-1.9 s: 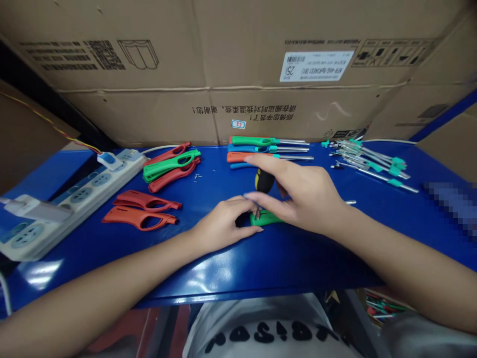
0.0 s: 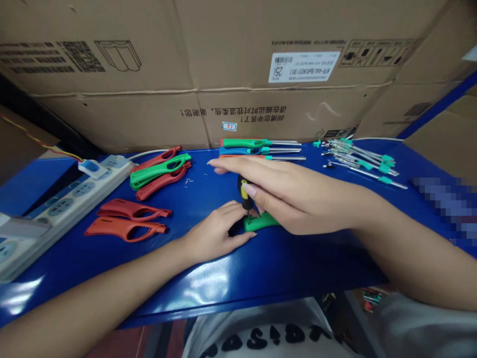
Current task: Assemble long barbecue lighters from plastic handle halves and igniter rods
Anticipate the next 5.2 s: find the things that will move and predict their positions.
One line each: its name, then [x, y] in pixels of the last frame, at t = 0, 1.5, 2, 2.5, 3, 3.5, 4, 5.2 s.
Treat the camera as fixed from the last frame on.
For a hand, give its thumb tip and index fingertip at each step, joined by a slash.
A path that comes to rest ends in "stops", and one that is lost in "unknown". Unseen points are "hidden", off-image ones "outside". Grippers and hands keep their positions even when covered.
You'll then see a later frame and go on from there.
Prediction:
black and yellow screwdriver: [246, 194] [271, 188] [269, 195] [265, 190] [269, 198] [272, 190] [271, 195] [379, 107]
left hand: [255, 234]/[260, 217] [256, 230]/[259, 215] [257, 231]/[259, 214] [258, 230]/[259, 215] [259, 230]/[260, 214] [259, 231]/[258, 217] [259, 232]/[259, 216] [235, 227]/[246, 216]
right hand: [244, 194]/[220, 181] [253, 191]/[230, 183] [248, 185]/[233, 174] [251, 195]/[227, 182] [251, 193]/[240, 183] [257, 196]/[240, 188] [257, 185]/[238, 178] [338, 118]/[341, 118]

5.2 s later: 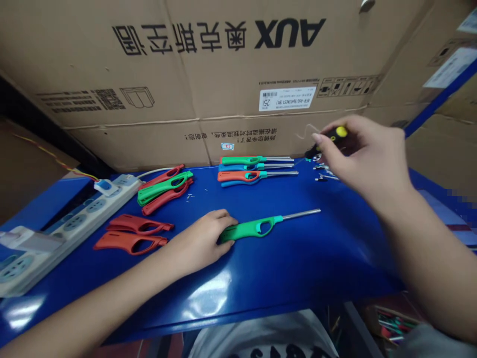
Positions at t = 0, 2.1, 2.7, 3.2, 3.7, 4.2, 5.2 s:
black and yellow screwdriver: [328, 140] hidden hidden [307, 179] stops
assembled green lighter: [253, 229] [252, 182] stops
assembled orange lighter: [240, 176] [246, 197] [245, 191] stops
green handle half (cover): [165, 185] [172, 181] [181, 180] [248, 222] [251, 214] [244, 211] [244, 211]
green handle half (base): [165, 188] [173, 183] [181, 183] [248, 226] [256, 226] [260, 237] [245, 229]
left hand: [232, 239]/[243, 229] [170, 196]/[172, 175] [175, 190]/[179, 183] [244, 233]/[247, 212] [237, 225]/[239, 206] [255, 254]/[256, 231] [241, 237]/[241, 203]
right hand: [311, 143]/[315, 142] [282, 194]/[277, 189] [276, 182]/[274, 182] [261, 235]/[262, 227] [269, 210]/[271, 217] [330, 167]/[331, 167] [300, 179]/[302, 177]

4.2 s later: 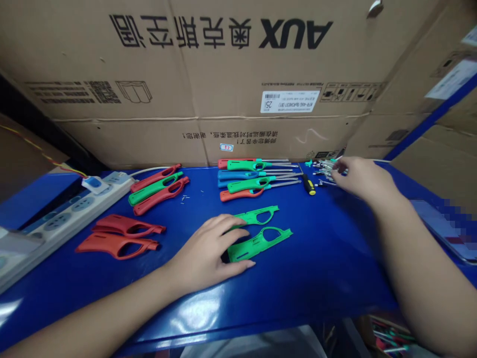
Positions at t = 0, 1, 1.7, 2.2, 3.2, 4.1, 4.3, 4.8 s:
green handle half (base): [257, 245] [241, 236] [243, 235] [243, 235] [243, 236] stops
metal igniter rod with teal collar and wires: hidden [304, 178] [274, 216] [282, 226] [275, 236] [283, 229] stops
left hand: [252, 263]/[253, 238] [237, 244]/[238, 207] [233, 230]/[235, 202] [234, 226]/[237, 223] [238, 235]/[242, 233] [236, 233]/[241, 234] [236, 233]/[241, 234] [236, 237]/[242, 238]
right hand: [332, 173]/[332, 173] [301, 185]/[304, 183] [264, 222]/[261, 221] [274, 233]/[276, 230] [276, 237]/[286, 243] [259, 241]/[257, 238] [258, 240]/[261, 238] [262, 247]/[264, 244]

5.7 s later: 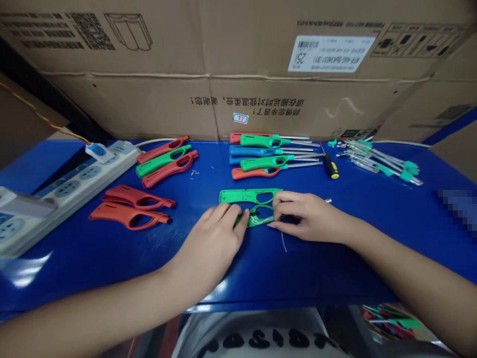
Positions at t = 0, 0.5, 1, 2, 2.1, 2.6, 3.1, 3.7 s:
metal igniter rod with teal collar and wires: [298, 210] [299, 211] [307, 211] [310, 213] [310, 214] [309, 214] [292, 216] [300, 213]
small teal trigger: hidden hidden hidden [308, 177] [305, 182] [303, 187] [267, 212] [262, 218]
left hand: [234, 229]/[248, 213] [238, 225]/[248, 212] [241, 223]/[257, 209] [249, 227]/[261, 213] [249, 227]/[261, 213] [250, 228]/[260, 215] [250, 229]/[256, 219] [248, 230]/[255, 218]
right hand: [273, 225]/[278, 225] [300, 182]/[297, 177] [392, 155]/[388, 155] [310, 178]/[317, 179] [302, 184]/[312, 187] [308, 195]/[314, 192] [281, 215]/[279, 218] [276, 218]/[272, 221]

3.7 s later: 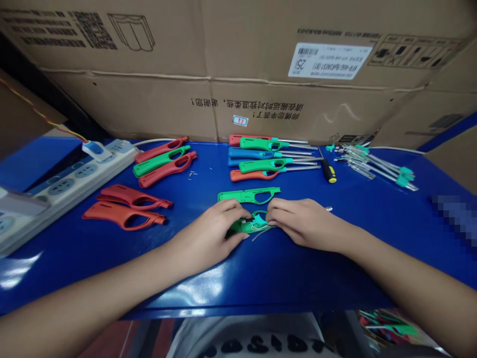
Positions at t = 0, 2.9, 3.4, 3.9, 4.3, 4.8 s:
green handle half (base): [247, 226] [256, 224] stops
metal igniter rod with teal collar and wires: [298, 216] [309, 221] [308, 222] [310, 221] stops
clear fuel tank: hidden hidden hidden hidden [341, 167] [259, 210]
left hand: [246, 233]/[253, 220] [235, 233]/[267, 218] [235, 231]/[267, 218] [239, 230]/[265, 216] [254, 231]/[266, 207] [256, 222]/[262, 202]

